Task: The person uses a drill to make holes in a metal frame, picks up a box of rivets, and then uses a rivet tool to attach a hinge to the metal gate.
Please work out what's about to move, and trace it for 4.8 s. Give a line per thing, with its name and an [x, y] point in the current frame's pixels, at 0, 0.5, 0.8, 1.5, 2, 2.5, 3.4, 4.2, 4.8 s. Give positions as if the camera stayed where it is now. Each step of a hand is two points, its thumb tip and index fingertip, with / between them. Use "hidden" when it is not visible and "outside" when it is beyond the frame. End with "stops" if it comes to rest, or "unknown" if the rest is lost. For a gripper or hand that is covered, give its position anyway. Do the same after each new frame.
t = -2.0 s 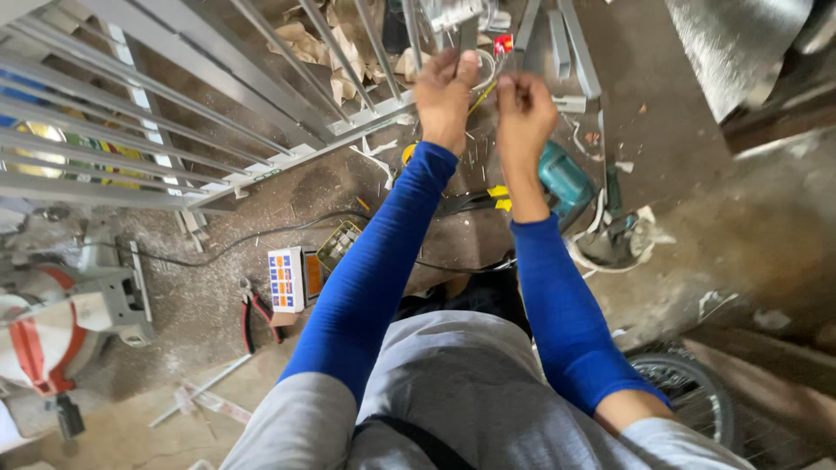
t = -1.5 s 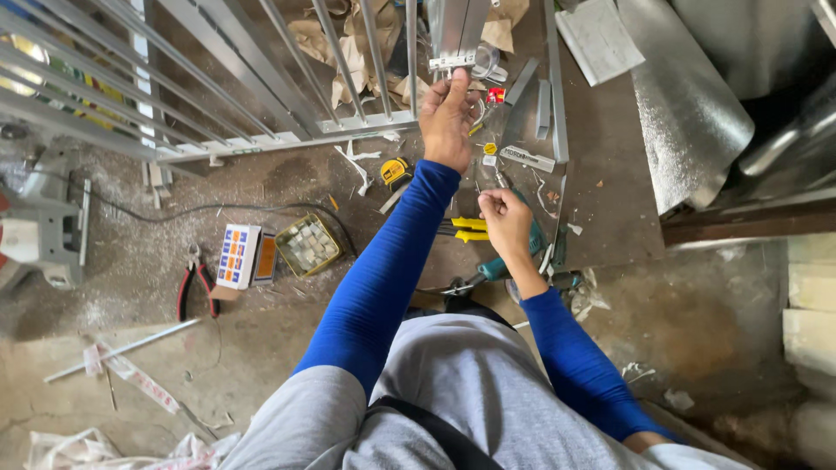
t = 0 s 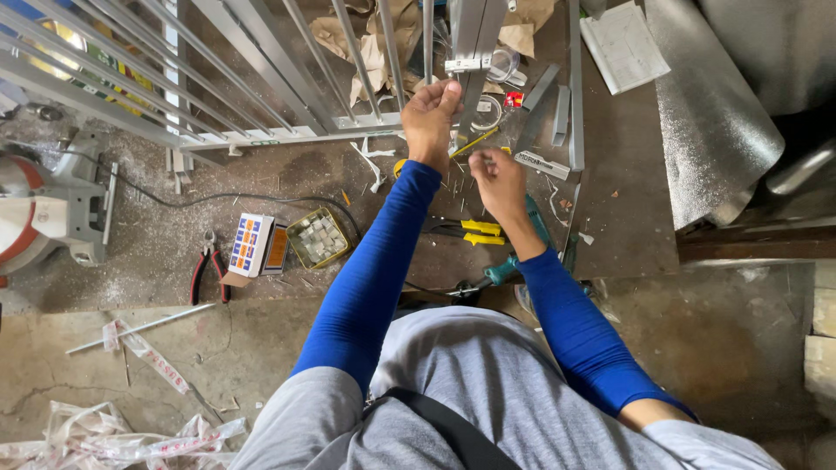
yellow-handled hand rivet tool: [460, 231] [460, 231] [460, 231] [460, 231] [460, 231] [460, 231] [448, 223] [436, 201] [426, 149]
left hand: [453, 85]/[453, 83] [454, 82]/[460, 85] [451, 78]/[448, 74] [469, 76]/[457, 83] [470, 88]/[437, 68] [469, 87]/[444, 55] [394, 233]/[393, 233] [402, 236]/[397, 228] [380, 154]/[369, 141]
right hand: [472, 162]/[475, 161] [466, 211]/[468, 213] [475, 214]/[478, 213] [481, 225]/[484, 224] [519, 232]/[525, 230] [531, 245]/[554, 256] [438, 229]/[447, 228] [427, 213]/[426, 239] [431, 167]/[415, 185]

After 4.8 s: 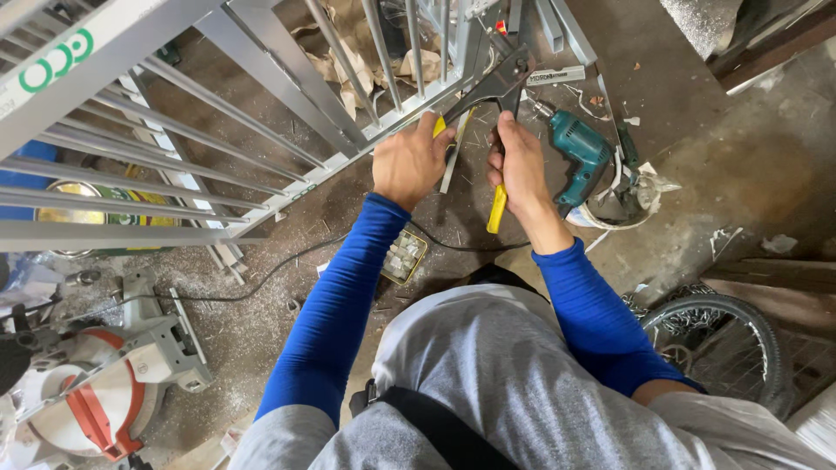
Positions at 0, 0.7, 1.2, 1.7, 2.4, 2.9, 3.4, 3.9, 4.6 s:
yellow-handled hand rivet tool: [486, 104] [484, 103] [481, 100] [478, 98] [465, 92] [469, 89] [454, 92] [454, 89] [463, 90]
left hand: [453, 131]/[433, 125] [448, 128]/[428, 126] [446, 125]/[426, 123] [443, 124]/[424, 121] [424, 109]/[403, 110] [434, 110]/[415, 103] [414, 98]/[393, 114] [425, 104]/[396, 114] [428, 102]/[399, 110]
right hand: [509, 115]/[496, 143] [505, 113]/[492, 142] [502, 111]/[489, 141] [501, 112]/[486, 141] [480, 103]/[461, 127] [491, 86]/[457, 103] [440, 103]/[423, 116] [487, 73]/[435, 88] [462, 115]/[456, 127]

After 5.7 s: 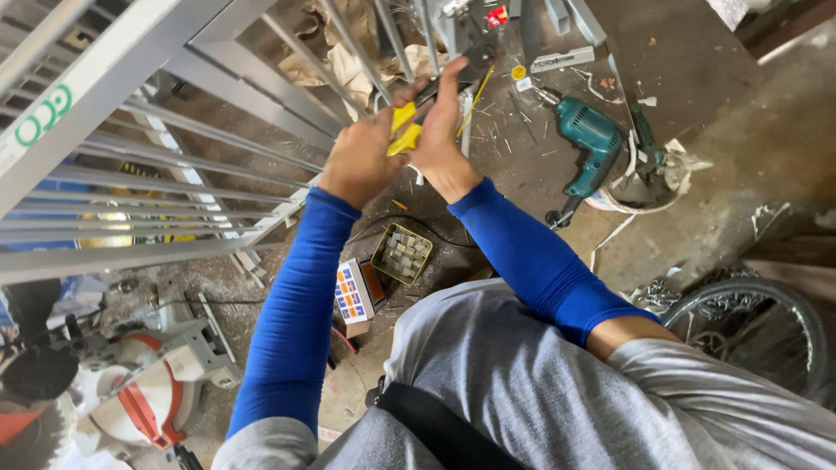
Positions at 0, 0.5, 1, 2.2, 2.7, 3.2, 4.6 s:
yellow-handled hand rivet tool: [434, 94] [447, 83] [469, 86] [480, 80] [478, 79] [479, 78] [465, 80]
left hand: [408, 156]/[392, 117] [399, 106]/[371, 108] [426, 118]/[395, 130] [435, 11]/outside outside outside outside
right hand: [472, 64]/[426, 90] [451, 102]/[439, 120] [487, 95]/[459, 122] [493, 61]/[443, 62] [501, 61]/[444, 65] [497, 61]/[442, 75] [485, 59]/[432, 61]

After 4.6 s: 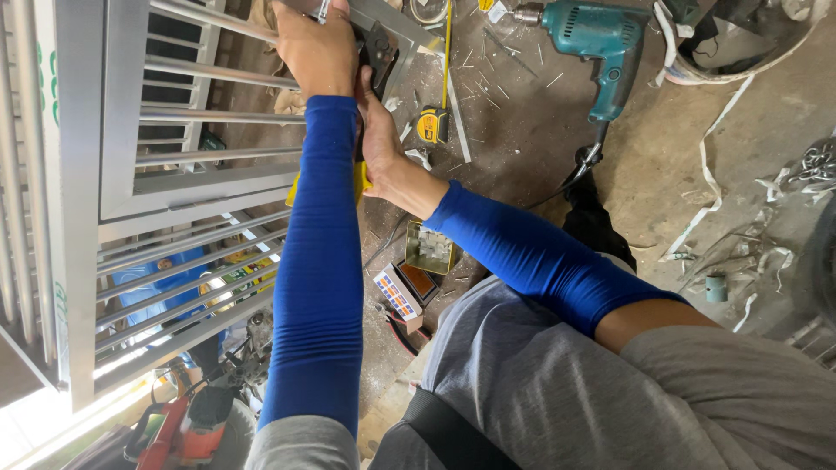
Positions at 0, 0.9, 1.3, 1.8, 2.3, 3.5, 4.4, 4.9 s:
yellow-handled hand rivet tool: [363, 99] [365, 98] [381, 93] [373, 94] [362, 97] [402, 123] [507, 168] [507, 168]
left hand: [339, 0]/[288, 1] [330, 97]/[310, 80] [326, 160]/[311, 170] [324, 158]/[309, 176] [347, 210]/[300, 168] [341, 200]/[337, 198] [479, 203]/[469, 198] [484, 221]/[475, 215]
right hand: [370, 69]/[323, 98] [348, 103]/[331, 110] [373, 127]/[377, 147] [382, 99]/[326, 125] [363, 79]/[332, 118] [395, 140]/[391, 158] [340, 27]/[346, 18] [331, 35]/[337, 30]

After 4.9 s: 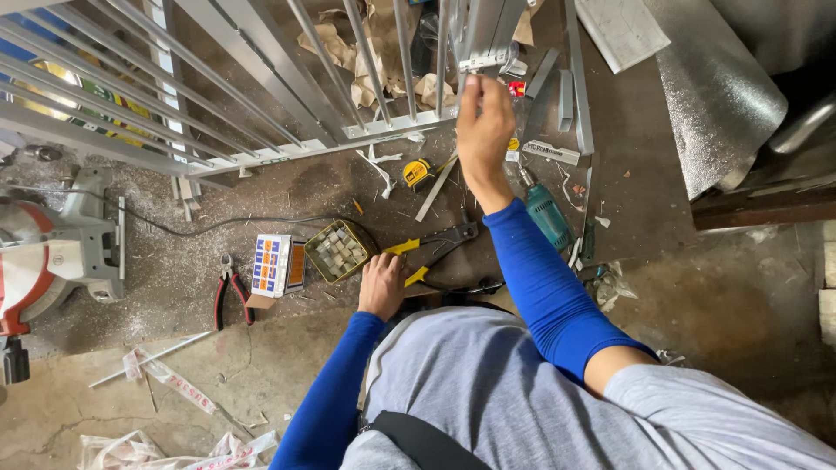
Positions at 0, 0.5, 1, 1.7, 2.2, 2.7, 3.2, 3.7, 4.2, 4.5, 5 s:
left hand: [406, 270]/[402, 261] [399, 272]/[396, 268] [389, 274]/[387, 271] [381, 282]/[379, 278] [395, 278]/[395, 272] [435, 204]/[427, 196] [456, 40]/[445, 40] [478, 11]/[466, 15] [503, 76]/[466, 39] [499, 61]/[462, 36] [504, 64]/[465, 36]
right hand: [471, 80]/[474, 80] [470, 79]/[474, 89] [477, 77]/[481, 88] [473, 79]/[487, 80] [493, 96]/[506, 93] [573, 170]/[578, 167] [629, 240]/[631, 241] [589, 259]/[591, 261] [570, 271]/[572, 273] [565, 270]/[572, 271] [559, 266]/[561, 269]

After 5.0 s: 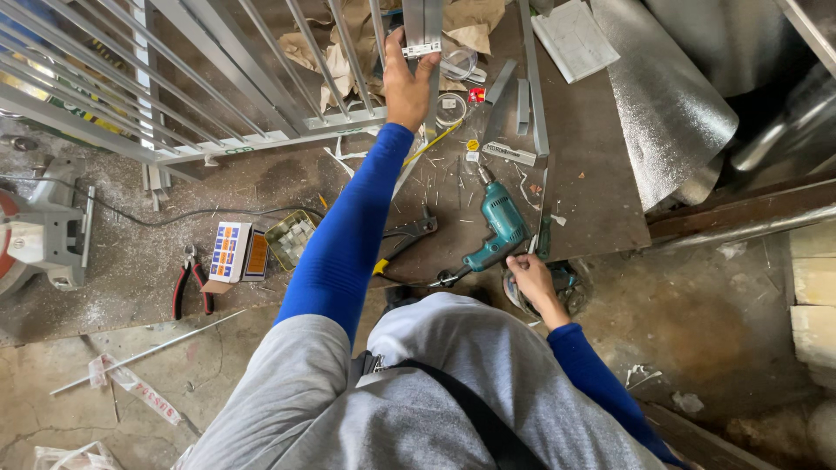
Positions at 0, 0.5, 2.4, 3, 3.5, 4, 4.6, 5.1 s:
right hand: [510, 258]/[514, 262] [503, 232]/[503, 238] [503, 236]/[504, 248] [503, 235]/[506, 248] [503, 236]/[506, 245] [503, 236]/[506, 247] [502, 235]/[503, 244] [500, 232]/[506, 240]

